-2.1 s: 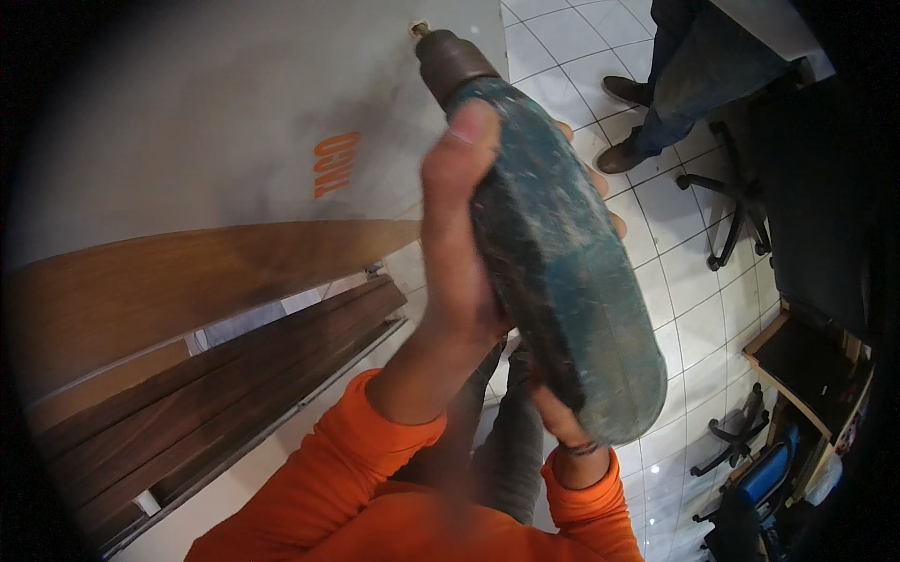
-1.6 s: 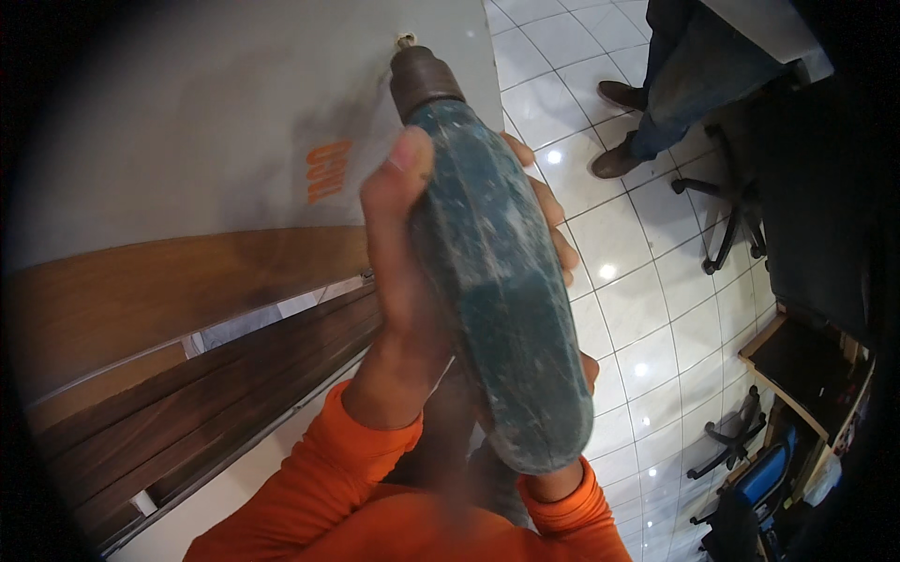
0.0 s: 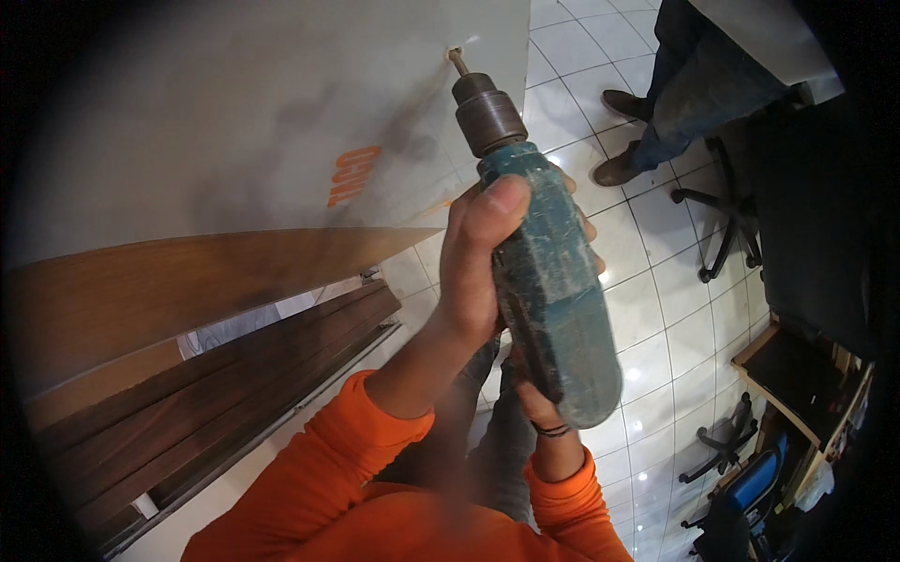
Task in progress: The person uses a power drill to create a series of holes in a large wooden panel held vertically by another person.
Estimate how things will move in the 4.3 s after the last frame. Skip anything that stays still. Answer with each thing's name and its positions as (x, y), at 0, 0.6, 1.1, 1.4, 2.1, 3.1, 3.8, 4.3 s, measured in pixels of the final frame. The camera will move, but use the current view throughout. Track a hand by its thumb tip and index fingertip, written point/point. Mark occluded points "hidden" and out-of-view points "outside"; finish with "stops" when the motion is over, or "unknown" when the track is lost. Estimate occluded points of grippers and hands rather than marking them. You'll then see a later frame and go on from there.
teal corded power drill: (541, 253) (542, 262) (538, 266) (520, 285) (536, 298) (546, 310) (546, 288) (531, 295)
left hand: (482, 174)/(564, 184) (477, 164)/(568, 185) (488, 177)/(561, 189) (453, 189)/(550, 208) (503, 216)/(567, 239) (532, 254)/(564, 232) (444, 194)/(590, 205) (434, 211)/(562, 210)
right hand: (501, 359)/(526, 326) (513, 359)/(531, 331) (506, 372)/(524, 334) (502, 371)/(517, 361) (500, 388)/(510, 370) (506, 382)/(514, 362) (530, 371)/(547, 342) (501, 377)/(528, 345)

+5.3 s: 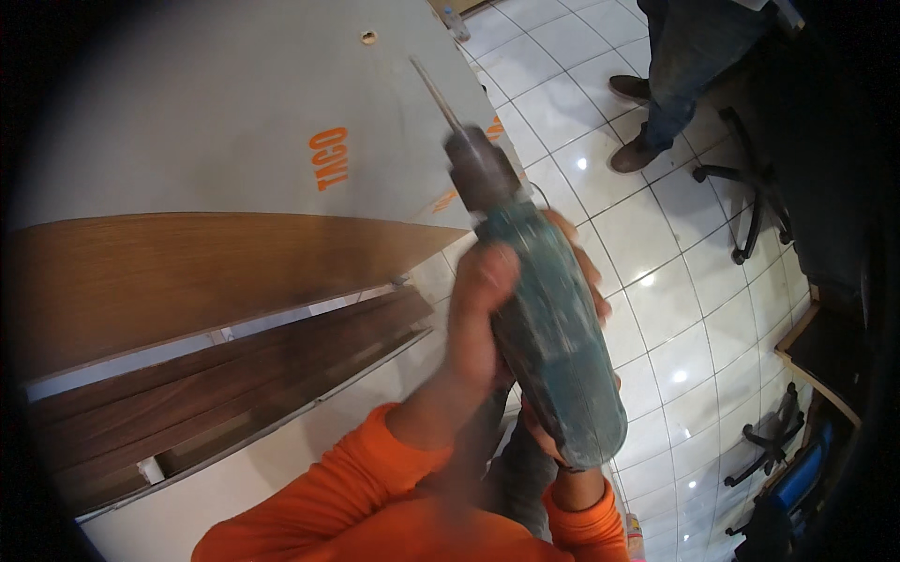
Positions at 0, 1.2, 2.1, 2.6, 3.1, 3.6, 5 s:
teal corded power drill: (539, 298) (649, 551) hidden hidden hidden hidden hidden
right hand: (516, 401)/(557, 340) (561, 508)/(600, 446) outside/(833, 397) unknown

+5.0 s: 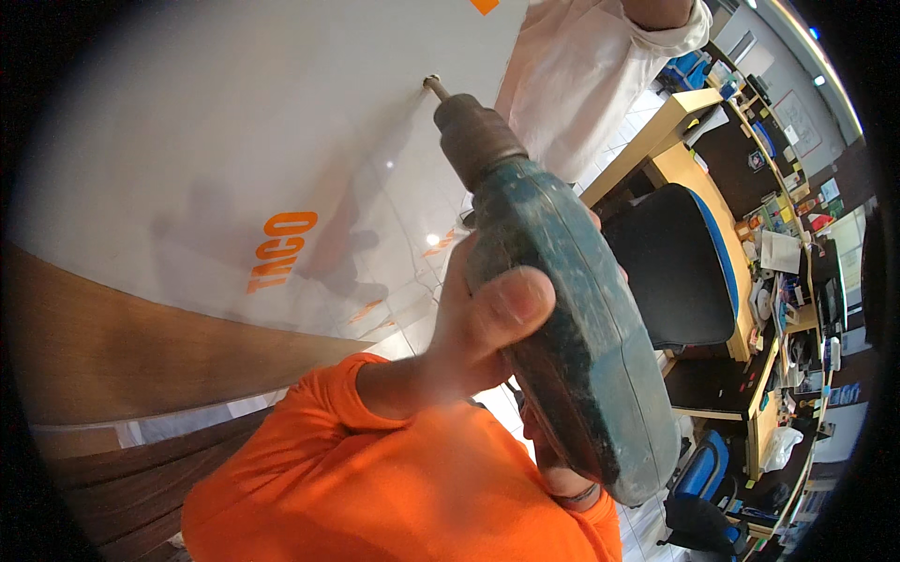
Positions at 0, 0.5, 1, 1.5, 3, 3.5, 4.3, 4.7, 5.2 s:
teal corded power drill: (562, 288) (549, 286) (538, 275) (577, 296) (580, 279) (600, 251) (600, 252) (583, 270) (583, 257)
left hand: (524, 279)/(573, 218) (496, 255)/(567, 208) (474, 206)/(561, 187) (538, 296)/(591, 239) (510, 283)/(589, 214) (567, 253)/(609, 203) (556, 256)/(605, 200) (523, 252)/(586, 211) (520, 262)/(572, 193)
right hand: (521, 406)/(527, 400) (520, 395)/(522, 378) (529, 382)/(524, 363) (592, 443)/(586, 368) (562, 443)/(551, 385) (581, 410)/(585, 341) (577, 398)/(576, 379) (562, 417)/(557, 367) (570, 403)/(574, 337)

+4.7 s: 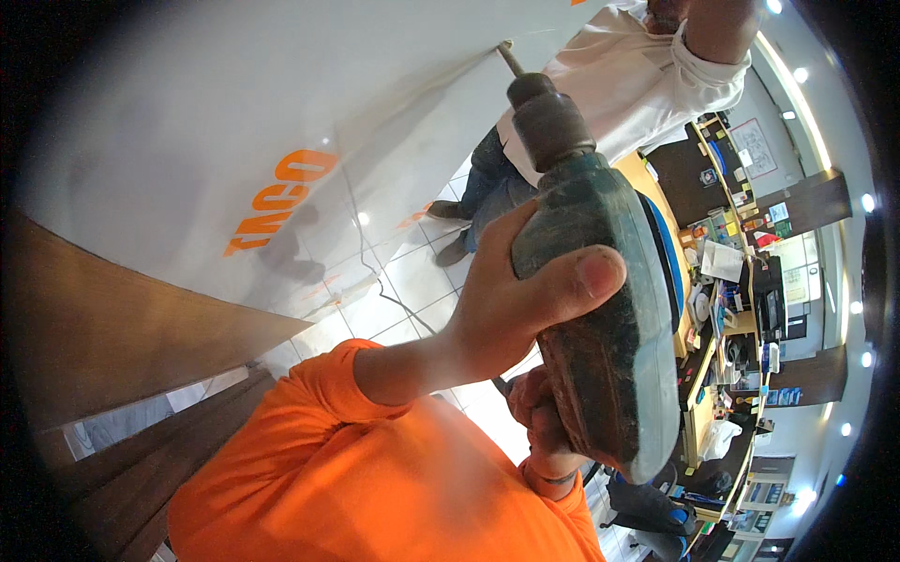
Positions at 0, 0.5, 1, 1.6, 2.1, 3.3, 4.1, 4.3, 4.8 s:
teal corded power drill: (602, 274) (593, 260) (582, 298) (528, 423) (438, 468) (377, 467) (381, 456) (384, 460) (382, 452)
left hand: (604, 260)/(617, 220) (582, 266)/(587, 197) (598, 257)/(613, 217) (546, 471)/(588, 367) (400, 441)/(441, 442) (339, 439)/(381, 447) (342, 435)/(383, 437) (346, 440)/(386, 439) (343, 435)/(383, 432)
right hand: (564, 411)/(548, 363) (565, 398)/(563, 334) (540, 418)/(548, 358) (502, 458)/(520, 425) (443, 500)/(447, 481) (389, 501)/(393, 482) (396, 488)/(399, 470) (402, 490)/(404, 472) (401, 482)/(399, 465)

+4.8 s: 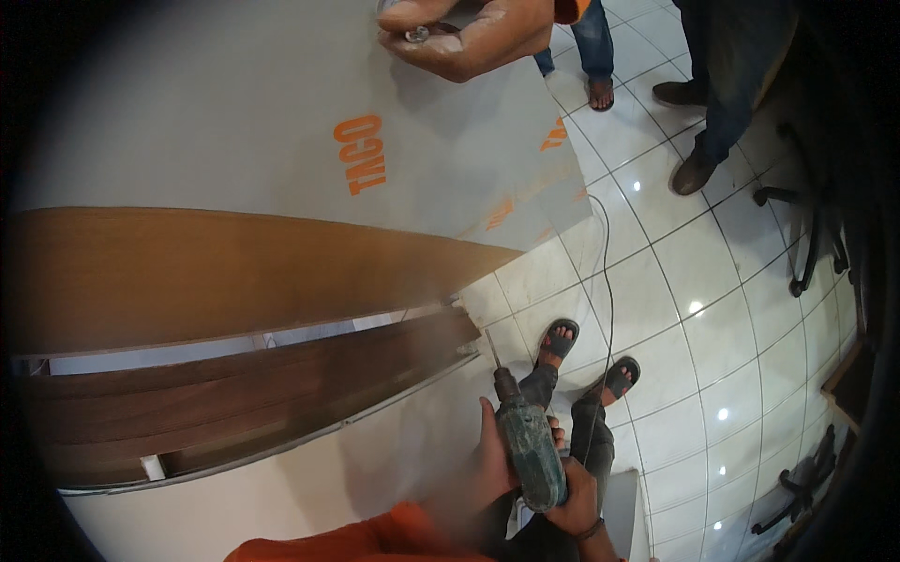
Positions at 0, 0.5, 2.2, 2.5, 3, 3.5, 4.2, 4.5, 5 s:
teal corded power drill: (529, 443) (519, 438) (586, 255) (601, 250) (570, 245) (548, 247) (540, 225) (544, 237) (525, 215)
left hand: (477, 400)/(543, 411) (472, 407)/(530, 414) (503, 228)/(561, 180) (477, 181)/(589, 152) (425, 176)/(600, 113) (371, 180)/(582, 106) (421, 107)/(569, 124) (375, 110)/(568, 126) (412, 93)/(558, 105)
right hand: (535, 495)/(550, 467) (530, 489)/(545, 466) (592, 377)/(616, 301) (593, 381)/(620, 298) (574, 387)/(605, 301) (569, 398)/(607, 313) (554, 394)/(600, 316) (556, 410)/(604, 323) (560, 385)/(607, 305)

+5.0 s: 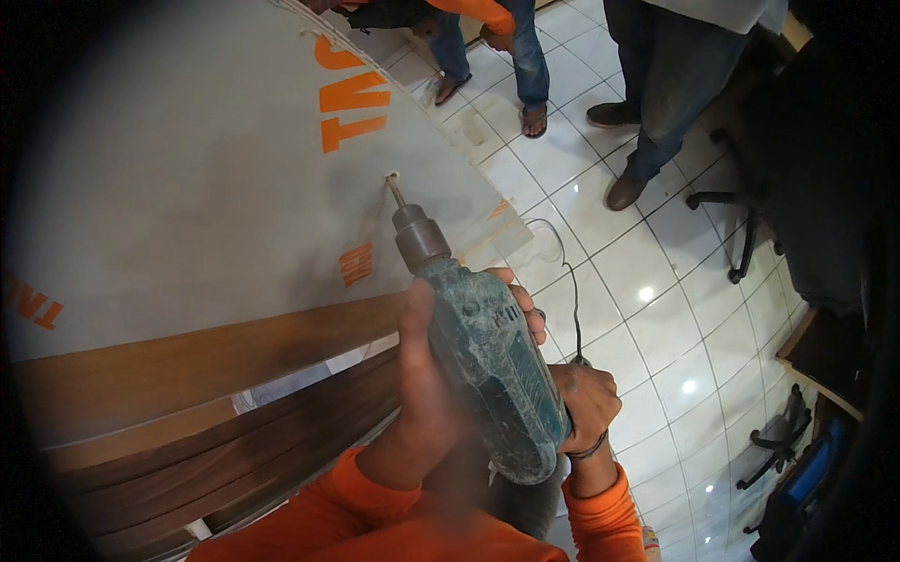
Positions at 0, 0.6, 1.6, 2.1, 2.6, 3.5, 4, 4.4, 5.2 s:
teal corded power drill: (485, 351) (495, 332) (497, 325) (496, 312) (492, 310) (505, 329) (508, 328) (506, 335) (494, 315)
left hand: (404, 280)/(506, 274) (411, 268)/(511, 260) (424, 281)/(508, 264) (409, 264)/(505, 244) (425, 277)/(498, 246) (424, 293)/(514, 253) (451, 311)/(510, 266) (444, 316)/(512, 269) (426, 294)/(500, 249)
right hand: (516, 439)/(541, 381) (526, 396)/(551, 366) (535, 382)/(555, 360) (524, 379)/(550, 354) (518, 379)/(546, 355) (525, 394)/(555, 365) (527, 379)/(549, 363) (526, 382)/(545, 363) (521, 371)/(538, 353)

